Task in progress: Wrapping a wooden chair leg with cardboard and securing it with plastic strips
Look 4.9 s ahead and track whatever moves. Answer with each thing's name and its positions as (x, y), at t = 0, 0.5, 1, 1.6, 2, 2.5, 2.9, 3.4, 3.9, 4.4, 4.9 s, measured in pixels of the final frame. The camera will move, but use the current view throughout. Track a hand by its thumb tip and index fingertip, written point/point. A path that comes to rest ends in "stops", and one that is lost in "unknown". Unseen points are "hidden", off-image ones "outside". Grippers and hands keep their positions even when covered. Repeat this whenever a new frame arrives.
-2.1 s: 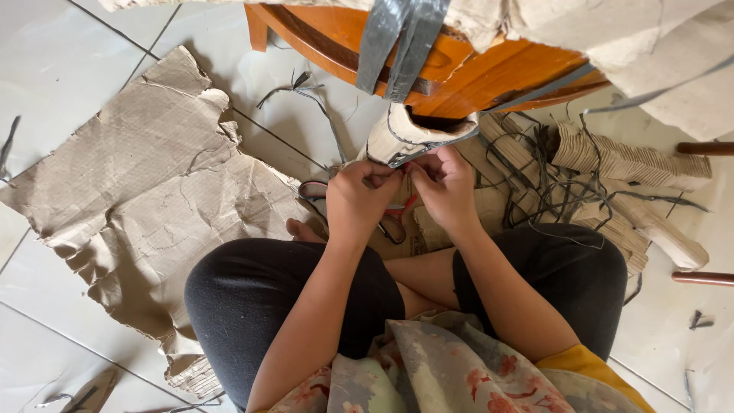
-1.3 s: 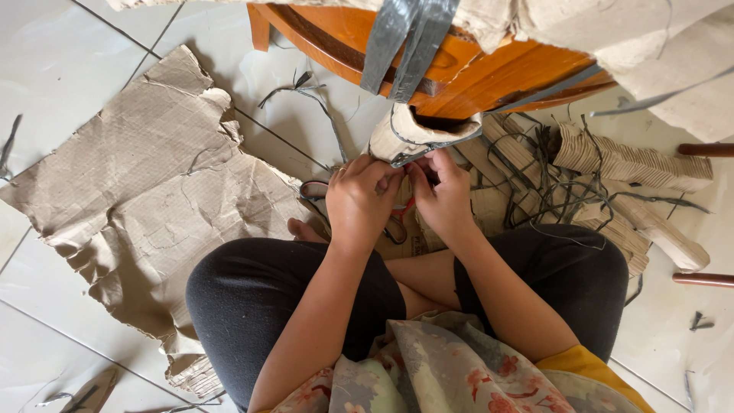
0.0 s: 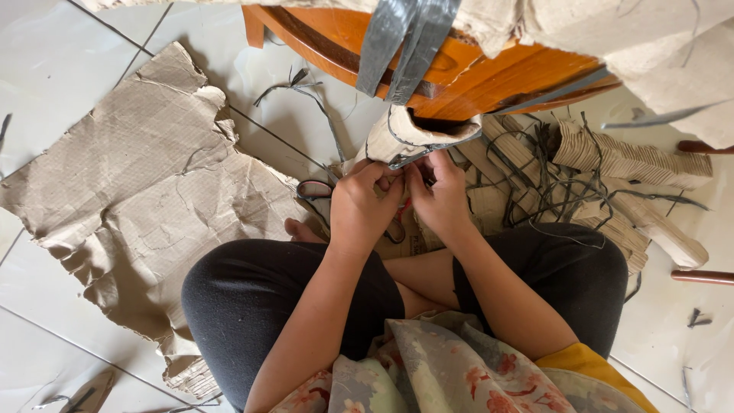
dark grey plastic strip: (398, 166) (399, 167) (396, 167) (398, 168) (397, 170) (399, 170) (398, 172) (392, 171) (398, 159) (382, 164) (402, 161)
left hand: (396, 180)/(396, 172) (398, 180)/(394, 177) (391, 178)/(390, 175) (389, 176)/(390, 173) (388, 178)/(389, 172) (392, 174)/(393, 170) (389, 175)/(390, 169) (371, 178)/(374, 172) (369, 179)/(348, 154) (383, 171)/(364, 141) (409, 168)/(387, 136)
right hand: (414, 170)/(414, 155) (414, 169)/(414, 158) (405, 166)/(420, 154) (404, 174)/(417, 155) (406, 176)/(419, 155) (406, 176)/(410, 162) (404, 179)/(407, 168) (404, 169)/(403, 168) (433, 157)/(438, 142) (357, 195)/(369, 172) (379, 178)/(386, 158)

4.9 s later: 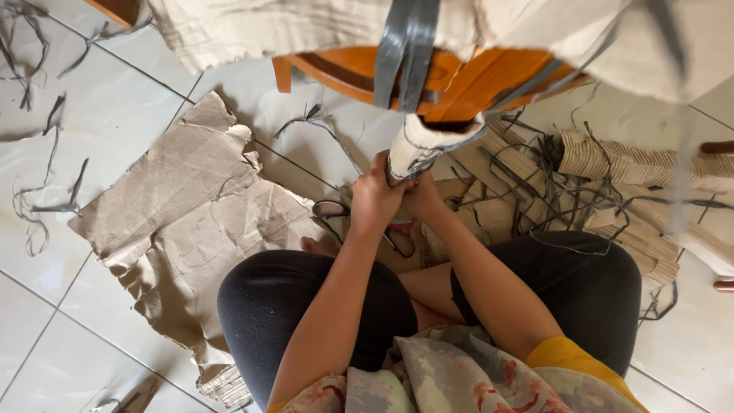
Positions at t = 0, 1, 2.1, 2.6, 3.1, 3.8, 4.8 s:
dark grey plastic strip: (401, 177) (430, 154) stops
dark grey plastic strip: hidden hidden (543, 200) (532, 196) (497, 192) (449, 212) (435, 180)
left hand: (412, 184)/(391, 156) (417, 178)/(393, 150) (524, 211)/(507, 204) (524, 203)/(513, 197) (486, 201)/(477, 208) (428, 224)/(425, 180) (391, 174)/(407, 181)
right hand: (385, 194)/(392, 177) (430, 189)/(435, 170) (563, 167)/(553, 158) (558, 162)/(550, 153) (512, 186)/(501, 189) (469, 197)/(463, 192) (464, 187)/(464, 183)

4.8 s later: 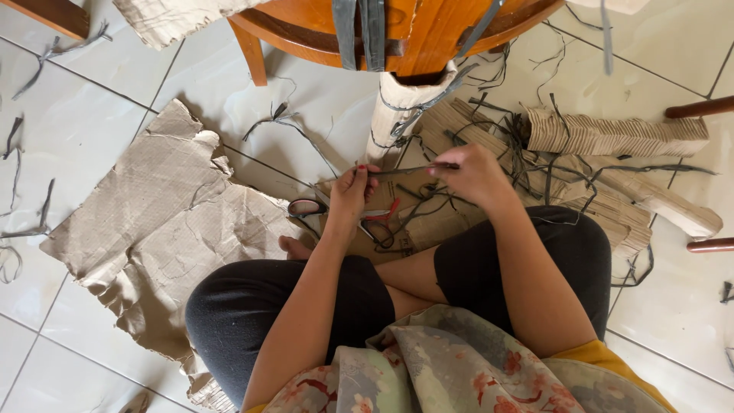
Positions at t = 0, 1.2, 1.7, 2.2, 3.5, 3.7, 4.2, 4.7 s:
dark grey plastic strip: (404, 170) (396, 150) (392, 150) (391, 151) (385, 194) (387, 194) (382, 186) (389, 186)
left hand: (360, 167)/(377, 173) (350, 161)/(352, 160) (358, 145)/(356, 142) (360, 143)/(350, 141) (368, 189)/(371, 183) (383, 197)/(390, 200) (410, 225)/(412, 214) (383, 181)/(372, 183)
right hand: (431, 174)/(432, 170) (423, 140)/(419, 135) (411, 148)/(412, 143) (410, 149)/(417, 154) (405, 195)/(411, 203) (404, 194)/(409, 203) (391, 195)/(406, 203) (399, 190)/(410, 201)

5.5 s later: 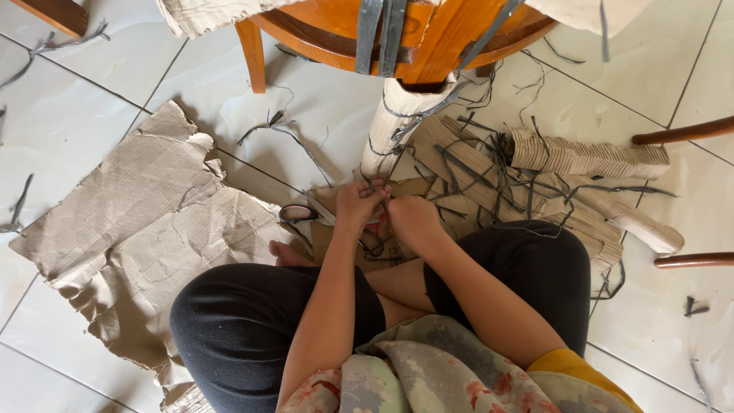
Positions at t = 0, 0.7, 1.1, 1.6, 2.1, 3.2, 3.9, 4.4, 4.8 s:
dark grey plastic strip: (380, 193) (386, 204) (384, 188) (377, 189) (373, 189) (366, 186) (364, 175) (376, 176) (380, 178)
left hand: (390, 190)/(384, 184) (382, 193)/(384, 194) (378, 192)/(382, 195) (370, 188)/(377, 193) (362, 182)/(370, 194) (337, 175)/(352, 181) (320, 167)/(332, 170) (362, 176)/(363, 178) (370, 179)/(367, 178)
right hand: (399, 213)/(403, 224) (407, 212)/(409, 218) (392, 178)/(386, 173) (385, 189)/(375, 188) (384, 193)/(382, 195) (385, 204)/(390, 208) (393, 188)/(391, 192) stops

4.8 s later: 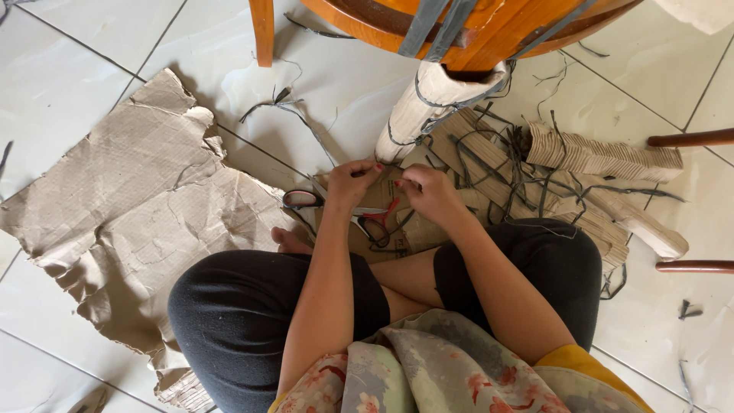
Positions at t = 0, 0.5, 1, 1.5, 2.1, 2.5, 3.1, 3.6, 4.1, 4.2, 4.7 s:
left hand: (381, 167)/(377, 166) (388, 170)/(379, 166) (391, 176)/(385, 167) (389, 183)/(382, 170) (381, 163)/(373, 166) (380, 169)/(375, 171) (377, 177)/(374, 177) stops
right hand: (402, 177)/(406, 186) (385, 189)/(388, 197) (384, 186)/(384, 191) (388, 177)/(389, 177) (382, 176)/(390, 174) (382, 177)/(387, 171) (386, 172)/(396, 165) (390, 169)/(402, 161) (392, 170)/(402, 162) stops

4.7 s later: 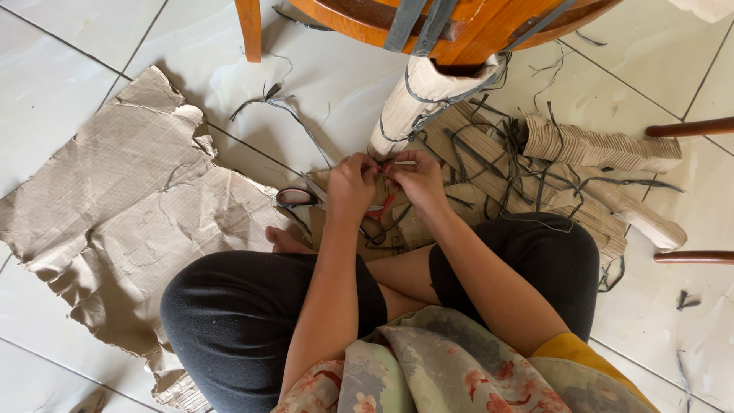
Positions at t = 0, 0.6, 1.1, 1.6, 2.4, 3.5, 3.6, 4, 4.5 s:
dark grey plastic strip: (382, 166) (383, 162) (407, 191) (425, 190) (398, 188) (384, 172) (381, 167) (383, 164) hidden
left hand: (371, 170)/(371, 167) (359, 159)/(361, 159) (375, 183)/(370, 177) (419, 230)/(424, 225) (366, 221)/(363, 215) (385, 183)/(369, 144) (388, 182)/(370, 139) (405, 168)/(381, 137) (341, 135)/(346, 140)
right hand: (386, 170)/(395, 160) (408, 169)/(397, 165) (472, 192)/(473, 175) (483, 212)/(480, 204) (438, 189)/(438, 189) (366, 144)/(386, 106) (365, 143)/(387, 111) (367, 142)/(387, 113) (320, 129)/(344, 102)

